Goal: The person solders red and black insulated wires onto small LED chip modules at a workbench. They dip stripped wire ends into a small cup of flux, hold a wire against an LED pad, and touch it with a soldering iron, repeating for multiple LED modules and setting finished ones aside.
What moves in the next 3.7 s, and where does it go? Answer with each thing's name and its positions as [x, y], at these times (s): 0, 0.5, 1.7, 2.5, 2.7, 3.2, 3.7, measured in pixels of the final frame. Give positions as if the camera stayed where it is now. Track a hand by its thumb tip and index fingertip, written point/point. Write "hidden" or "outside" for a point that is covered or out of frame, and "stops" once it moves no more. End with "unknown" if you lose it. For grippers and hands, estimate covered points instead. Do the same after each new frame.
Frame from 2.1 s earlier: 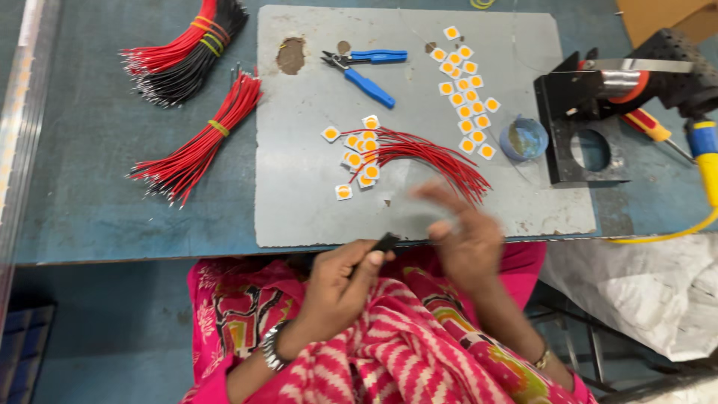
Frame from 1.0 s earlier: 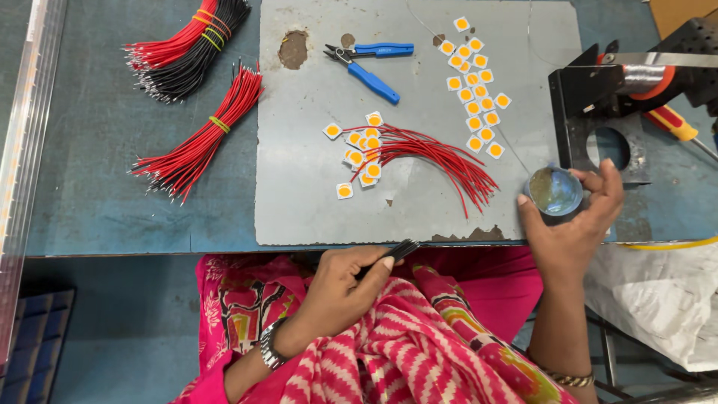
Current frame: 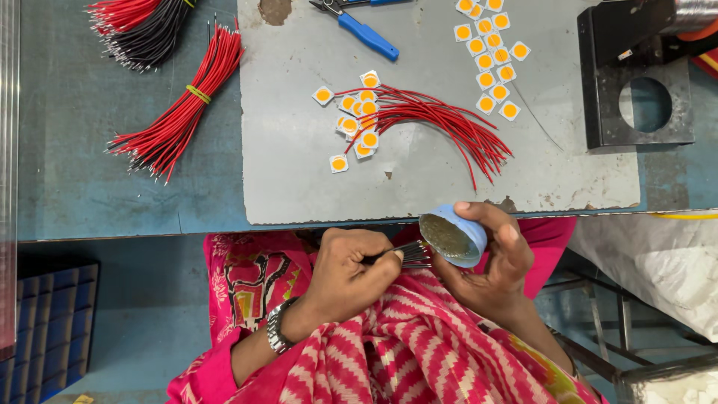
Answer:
left hand: [394, 252]/[376, 265] [394, 251]/[370, 264] [394, 247]/[372, 263] [392, 250]/[373, 263] [393, 251]/[375, 262] [394, 256]/[391, 257] [390, 242]/[374, 263]
right hand: [431, 248]/[510, 231] [430, 250]/[500, 242] [429, 242]/[494, 245] [438, 240]/[511, 232] [436, 242]/[515, 227] [440, 247]/[530, 209] [441, 251]/[535, 194]

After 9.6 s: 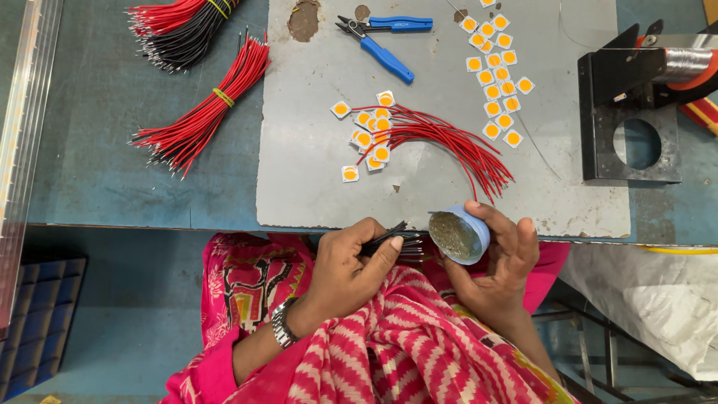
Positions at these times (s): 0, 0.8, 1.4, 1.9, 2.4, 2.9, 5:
small blue flux cup: [459, 235] [441, 246] [429, 248] [426, 250] [483, 230] [560, 194] hidden
small bunch of black wires: [393, 242] [387, 252] [388, 255] [390, 257] [393, 249] [392, 248] [320, 131]
left hand: [397, 239]/[383, 253] [391, 257]/[375, 261] [398, 260]/[380, 264] [404, 263]/[385, 263] [404, 251]/[394, 253] [396, 255]/[393, 256] [325, 142]/[317, 132]
right hand: [441, 253]/[529, 219] [426, 267]/[505, 235] [413, 271]/[495, 249] [407, 275]/[488, 250] [465, 250]/[570, 225] [529, 210]/[640, 195] unknown

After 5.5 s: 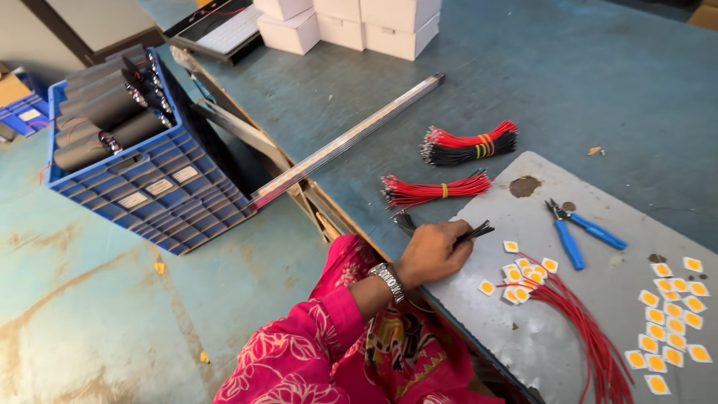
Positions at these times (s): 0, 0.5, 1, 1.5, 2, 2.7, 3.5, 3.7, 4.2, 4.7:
small blue flux cup: hidden outside outside [531, 348] [505, 358] [503, 342] [498, 344] [500, 343] [501, 343] outside
small bunch of black wires: [466, 235] [490, 274] [446, 305] [439, 321] [450, 325] [454, 327] [452, 328] [451, 329] [449, 328] [423, 273]
left hand: [468, 243]/[467, 235] [485, 280]/[493, 272] [459, 320]/[463, 312] [449, 343]/[447, 333] [460, 350]/[458, 337] [469, 360]/[466, 341] [465, 355]/[462, 338] [465, 355]/[464, 337] [462, 350]/[458, 335] [440, 283]/[445, 274]

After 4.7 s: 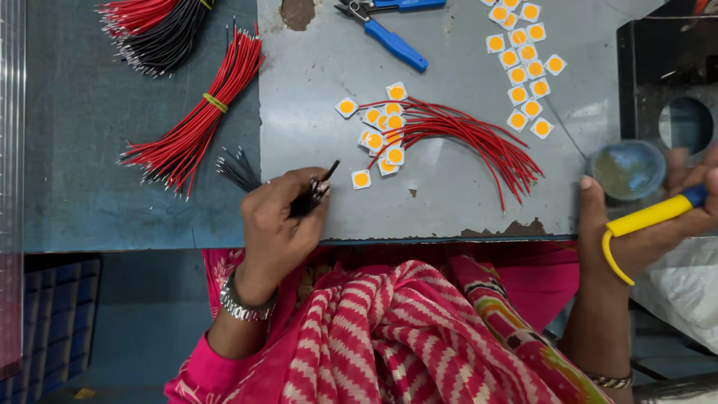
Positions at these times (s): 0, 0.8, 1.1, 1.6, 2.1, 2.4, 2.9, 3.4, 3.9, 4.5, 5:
small bunch of black wires: [297, 200] [316, 207] [323, 218] [319, 226] [320, 225] [318, 223] [318, 222] [313, 222] [312, 224] [302, 219] [298, 217]
yellow and blue soldering iron: [687, 200] [404, 139] [415, 153] [432, 175] [586, 207] [519, 232] [488, 234] [465, 242] [495, 237] outside outside
LED chip module with red wire: [361, 178] [361, 178] [367, 192] [376, 200] [377, 200] [376, 199] [376, 198] [375, 199] [373, 200] [370, 200] [367, 199]
left hand: [321, 192]/[317, 181] [346, 206]/[341, 193] [354, 221]/[348, 209] [362, 239]/[354, 214] [373, 243]/[358, 217] [372, 236]/[356, 215] [371, 236]/[353, 217] [367, 242]/[350, 219] [366, 242]/[349, 220] [358, 240]/[344, 220] [352, 239]/[339, 220]
right hand: [586, 190]/[700, 181] [388, 181]/[379, 164] [383, 198]/[389, 172] [402, 203]/[406, 186] [621, 229]/[617, 203] [541, 235]/[543, 220] [500, 234]/[507, 219] [473, 241]/[480, 229] [505, 234]/[514, 228] outside outside

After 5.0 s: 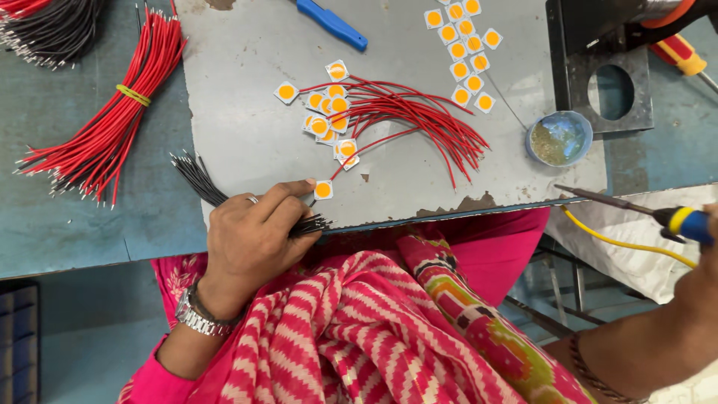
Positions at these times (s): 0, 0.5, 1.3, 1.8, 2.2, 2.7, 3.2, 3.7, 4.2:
small bunch of black wires: [252, 215] [251, 212] [251, 213] [255, 213] [254, 213] [205, 217] [222, 162] [222, 149] [208, 160]
yellow and blue soldering iron: [687, 222] [667, 187] [657, 174] [666, 175] [540, 218] [555, 194] [490, 143] [380, 85] [364, 110]
LED chip module with red wire: [323, 190] [323, 188] [323, 188] [325, 188] [326, 187] [249, 156] [242, 97] [252, 94] [252, 94]
LED chip module with red wire: [286, 92] [286, 92] [286, 92] [286, 92] [286, 92] [286, 92] [286, 92] [286, 92] [303, 153]
bunch of red-wired LED modules: [357, 111] [357, 111] [357, 111] [357, 111] [357, 111] [357, 111] [357, 111] [357, 111] [380, 131]
left hand: [313, 232]/[297, 214] [313, 230]/[295, 213] [316, 230]/[298, 210] [318, 227]/[299, 211] [318, 228]/[298, 213] [243, 186]/[230, 189] [261, 153]/[248, 137] [258, 142]/[252, 137] [254, 153]/[249, 144]
right hand: [706, 224]/[691, 219] [705, 190]/[684, 183] [694, 176]/[674, 175] [703, 173]/[678, 171] [571, 211]/[570, 200] [592, 203]/[572, 178] [494, 181]/[510, 128] [368, 126]/[365, 98] [346, 165]/[344, 132]

